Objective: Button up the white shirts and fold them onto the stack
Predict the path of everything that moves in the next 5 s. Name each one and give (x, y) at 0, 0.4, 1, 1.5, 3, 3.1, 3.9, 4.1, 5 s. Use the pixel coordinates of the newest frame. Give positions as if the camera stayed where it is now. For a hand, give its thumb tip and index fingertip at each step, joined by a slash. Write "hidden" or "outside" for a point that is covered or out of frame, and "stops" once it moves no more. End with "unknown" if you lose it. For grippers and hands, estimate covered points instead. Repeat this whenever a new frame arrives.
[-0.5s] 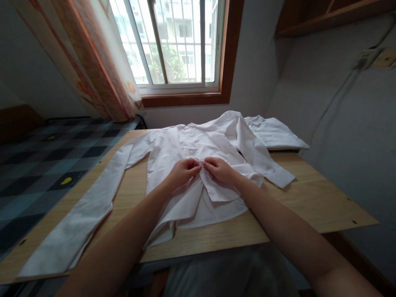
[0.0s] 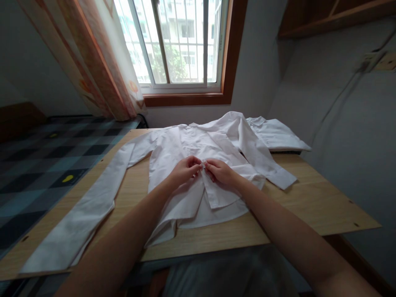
white long-sleeved button shirt: (200, 158) (201, 159) (201, 158) (201, 159) (201, 163) (202, 163) (205, 166) (203, 172) (202, 172)
left hand: (204, 167)/(201, 167) (205, 163)/(199, 168) (203, 169)/(199, 169) (192, 167)/(193, 158) (176, 233)/(181, 206) (171, 234)/(176, 211) (94, 227)/(116, 202) (96, 247)/(118, 238) (178, 234)/(180, 242)
right hand: (203, 164)/(207, 172) (204, 164)/(207, 170) (204, 166)/(206, 172) (217, 159)/(213, 156) (264, 183)/(254, 178) (262, 183)/(256, 179) (306, 171)/(295, 167) (294, 199)/(280, 198) (256, 208)/(251, 211)

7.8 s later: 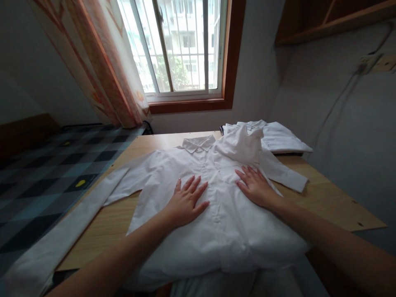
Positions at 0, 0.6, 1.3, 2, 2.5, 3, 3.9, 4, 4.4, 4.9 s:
white long-sleeved button shirt: (214, 208) (217, 213) (213, 212) (213, 212) (212, 212) (208, 217) (201, 229) (201, 230) (202, 227) (202, 225)
right hand: (237, 182)/(236, 171) (246, 193)/(243, 183) (214, 162)/(215, 156) (217, 161)/(220, 156) (217, 162)/(219, 156) (215, 167)/(217, 160) (233, 169)/(232, 162) (234, 169)/(233, 162) (239, 166)/(232, 162) (234, 169)/(233, 161)

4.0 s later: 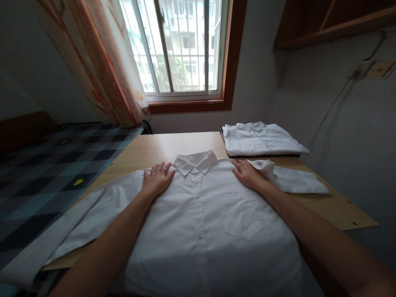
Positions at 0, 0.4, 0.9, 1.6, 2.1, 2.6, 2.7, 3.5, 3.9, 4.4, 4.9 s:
white long-sleeved button shirt: (200, 229) (202, 227) (201, 225) (201, 224) (202, 225) (194, 234) (193, 236) (212, 249) (234, 264) (234, 268) (236, 254)
left hand: (173, 171)/(170, 164) (175, 168)/(171, 161) (176, 166)/(172, 160) (164, 165)/(161, 160) (157, 157)/(157, 157) (180, 158)/(182, 161) (184, 159)/(187, 163) (203, 185)/(207, 176) (227, 203)/(225, 183) (205, 203)/(204, 187) (223, 248)/(208, 225)
right hand: (233, 169)/(232, 163) (238, 166)/(231, 163) (234, 170)/(233, 161) (241, 165)/(243, 161) (235, 169)/(232, 167) (196, 193)/(192, 190) (191, 197)/(186, 192) (227, 153)/(222, 149) (252, 200)/(216, 176) (225, 175)/(228, 172) (242, 147)/(245, 148)

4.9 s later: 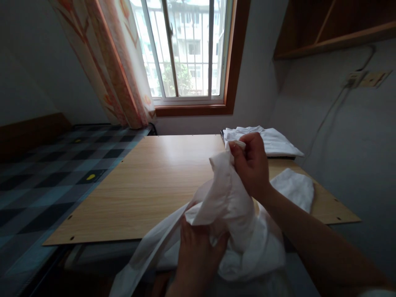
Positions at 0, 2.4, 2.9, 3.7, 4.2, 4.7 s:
white long-sleeved button shirt: (228, 231) (221, 220) (215, 222) (209, 225) (207, 221) (209, 207)
right hand: (233, 145)/(237, 146) (352, 146)/(326, 142) unknown

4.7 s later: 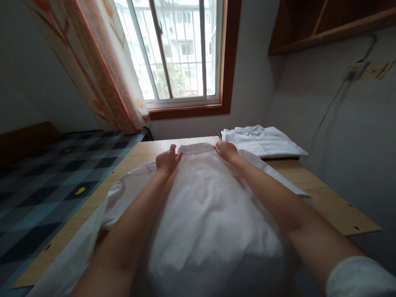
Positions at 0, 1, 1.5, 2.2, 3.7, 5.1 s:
white long-sleeved button shirt: (210, 219) (205, 210) (203, 212) (202, 215) (198, 210) (199, 212)
left hand: (181, 154)/(175, 150) (178, 151)/(176, 152) (180, 157)/(182, 153) (181, 172)/(177, 165) (177, 161)/(168, 157) unknown
right hand: (216, 147)/(217, 149) (208, 148)/(206, 148) (192, 166)/(197, 159) (209, 165)/(213, 159) (203, 157)/(209, 151) (194, 170)/(195, 164)

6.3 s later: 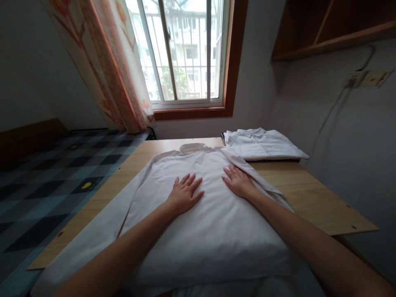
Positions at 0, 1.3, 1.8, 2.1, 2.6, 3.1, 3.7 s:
white long-sleeved button shirt: (209, 210) (204, 210) stops
left hand: (203, 190)/(201, 179) (182, 171)/(179, 164) (180, 169)/(175, 163) (180, 170)/(175, 163) unknown
right hand: (223, 178)/(224, 169) (223, 177)/(225, 169) (216, 175)/(219, 168) (204, 166)/(206, 159) (206, 157)/(209, 151) (203, 165)/(203, 163) (219, 179)/(219, 171)

